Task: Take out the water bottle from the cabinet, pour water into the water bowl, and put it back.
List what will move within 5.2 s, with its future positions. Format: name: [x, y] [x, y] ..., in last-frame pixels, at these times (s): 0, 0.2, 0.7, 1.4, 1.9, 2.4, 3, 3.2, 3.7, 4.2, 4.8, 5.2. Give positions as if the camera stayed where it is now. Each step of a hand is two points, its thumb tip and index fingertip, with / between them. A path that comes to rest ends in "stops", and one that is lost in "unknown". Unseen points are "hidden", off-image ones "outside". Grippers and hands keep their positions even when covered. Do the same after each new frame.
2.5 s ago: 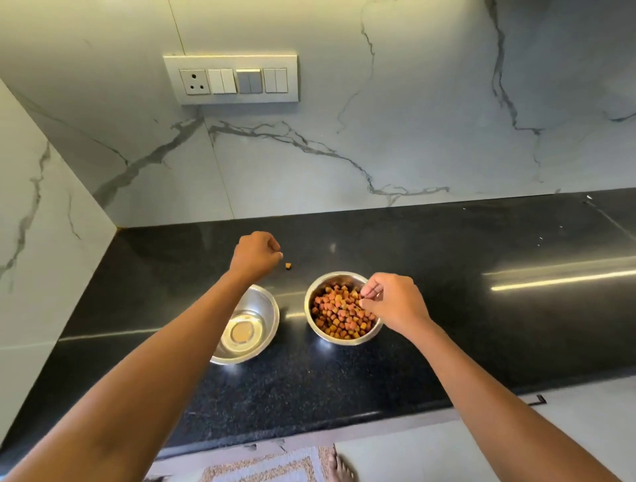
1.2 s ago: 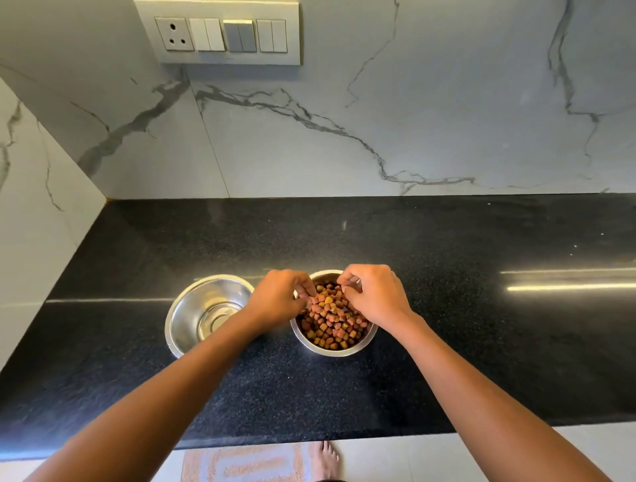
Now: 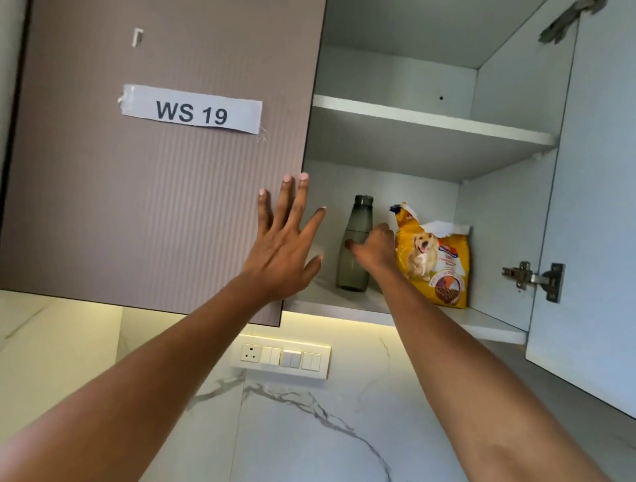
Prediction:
translucent green water bottle: [356, 246] [356, 246] [363, 244] [347, 396] outside outside outside outside outside outside outside outside
left hand: [324, 253]/[320, 203] [327, 258]/[319, 197] [321, 261]/[318, 199] [254, 373]/[259, 320] outside outside outside outside outside outside outside outside
right hand: [343, 241]/[374, 232] [332, 242]/[370, 232] [340, 243]/[372, 232] [309, 407]/[353, 366] outside outside outside outside outside outside outside outside

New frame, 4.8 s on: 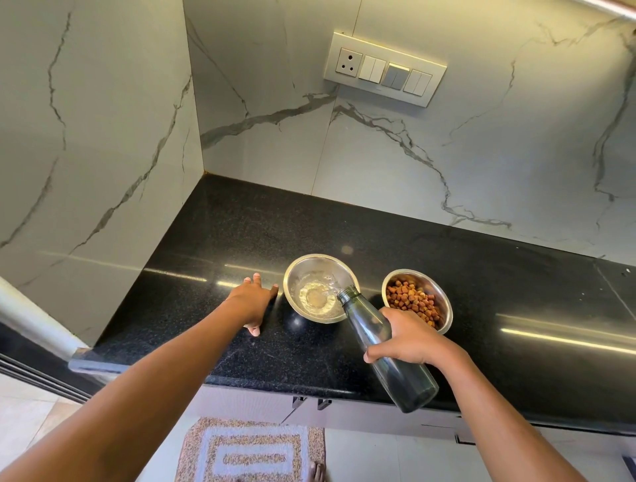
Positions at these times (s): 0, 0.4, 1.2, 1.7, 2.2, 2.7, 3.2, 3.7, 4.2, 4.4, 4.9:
translucent green water bottle: [386, 349] [395, 350] [405, 347] [396, 346] [397, 346] [390, 358] [374, 321] [402, 286] outside outside outside
left hand: [253, 333]/[275, 280] [253, 332]/[274, 279] [254, 333]/[275, 279] [253, 333]/[274, 279] [253, 333]/[274, 280] [252, 331]/[275, 279] [262, 315]/[263, 278] [348, 235]/[357, 212] outside outside outside
right hand: [364, 359]/[372, 332] [373, 362]/[379, 331] [384, 357]/[389, 327] [374, 357]/[382, 329] [375, 356]/[381, 328] [367, 368]/[376, 340] [356, 335]/[367, 291] [378, 298]/[407, 258] outside outside outside

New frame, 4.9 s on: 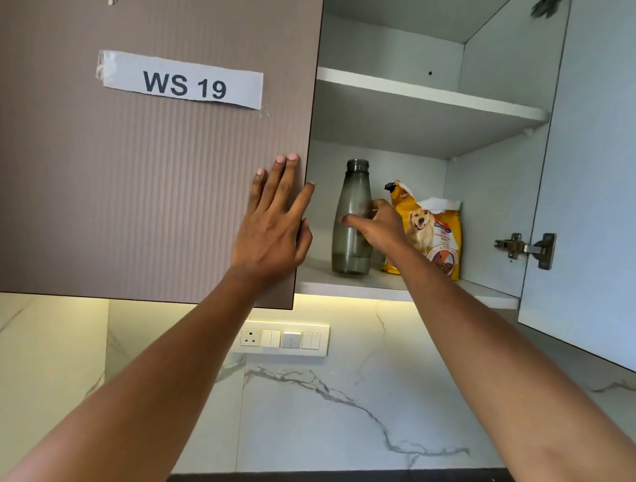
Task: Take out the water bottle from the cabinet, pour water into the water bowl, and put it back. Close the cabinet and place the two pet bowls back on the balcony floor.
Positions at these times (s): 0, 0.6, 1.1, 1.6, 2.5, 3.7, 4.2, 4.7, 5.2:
brown cabinet door with task sheet: [591, 169] [591, 169] [591, 169] [591, 169] [591, 169] outside [523, 139] [472, 161] [452, 180]
left hand: [307, 219]/[306, 179] [306, 218]/[305, 178] [310, 221]/[309, 178] [310, 314]/[310, 251] outside outside/[474, 379] [277, 348]/[271, 260] [284, 295]/[263, 240] [296, 299]/[264, 246]
right hand: [340, 218]/[361, 207] [329, 220]/[353, 210] [354, 240]/[381, 220] [418, 309]/[443, 272] unknown

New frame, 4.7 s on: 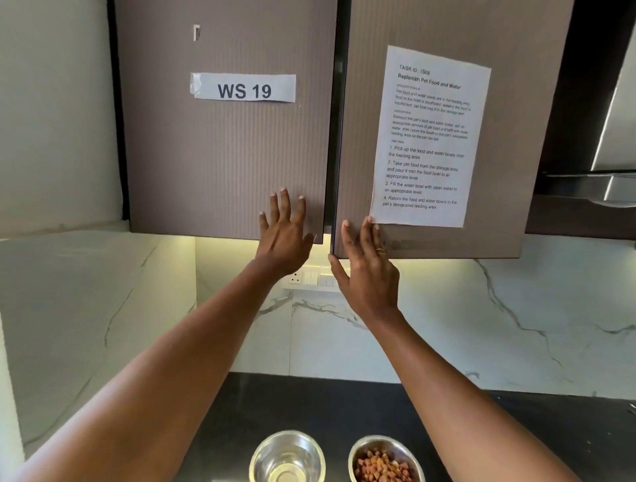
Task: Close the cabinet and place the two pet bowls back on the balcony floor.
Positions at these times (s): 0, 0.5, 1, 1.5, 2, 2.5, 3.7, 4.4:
steel water bowl: [287, 462] [287, 462] [287, 462] [287, 462] [287, 462] [286, 468] [283, 475] outside
steel bowl of kibble: [386, 465] [386, 465] [386, 465] [386, 465] [386, 465] [386, 474] [377, 472] [313, 472]
brown cabinet door with task sheet: [447, 129] [439, 144] [434, 154] stops
left hand: [315, 229]/[300, 195] [324, 235]/[301, 200] [326, 241]/[299, 205] [305, 299]/[294, 265] [265, 438]/[254, 413] [252, 481]/outside outside outside
right hand: [334, 255]/[351, 223] [340, 258]/[337, 229] [343, 265]/[337, 232] [341, 317]/[339, 284] [403, 442]/[400, 414] [413, 467]/[416, 471] [406, 458]/[408, 472] [341, 448]/[346, 466]

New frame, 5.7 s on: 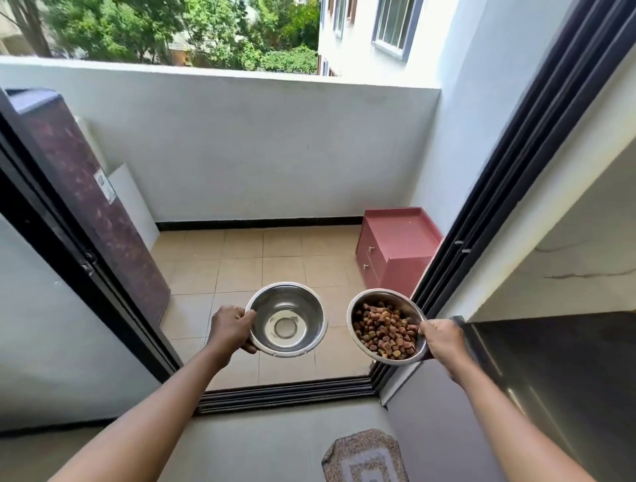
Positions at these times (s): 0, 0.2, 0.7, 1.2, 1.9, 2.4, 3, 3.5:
steel water bowl: [286, 319] [271, 299] [273, 239] [279, 202] [273, 179] [278, 197] [282, 242] [282, 258]
steel bowl of kibble: [388, 326] [368, 304] [341, 246] [336, 216] [324, 199] [320, 211] [314, 243] [312, 260]
left hand: [249, 317]/[250, 334] [237, 300]/[238, 313] [241, 245]/[242, 250] [253, 208]/[254, 212] [254, 184]/[255, 186] [262, 200]/[264, 201] [270, 241]/[272, 243] [271, 258]/[274, 259]
right hand: [422, 328]/[425, 340] [398, 300]/[403, 313] [366, 239]/[371, 244] [357, 208]/[358, 212] [340, 194]/[337, 194] [332, 206]/[329, 207] [324, 238]/[321, 237] [321, 254]/[319, 254]

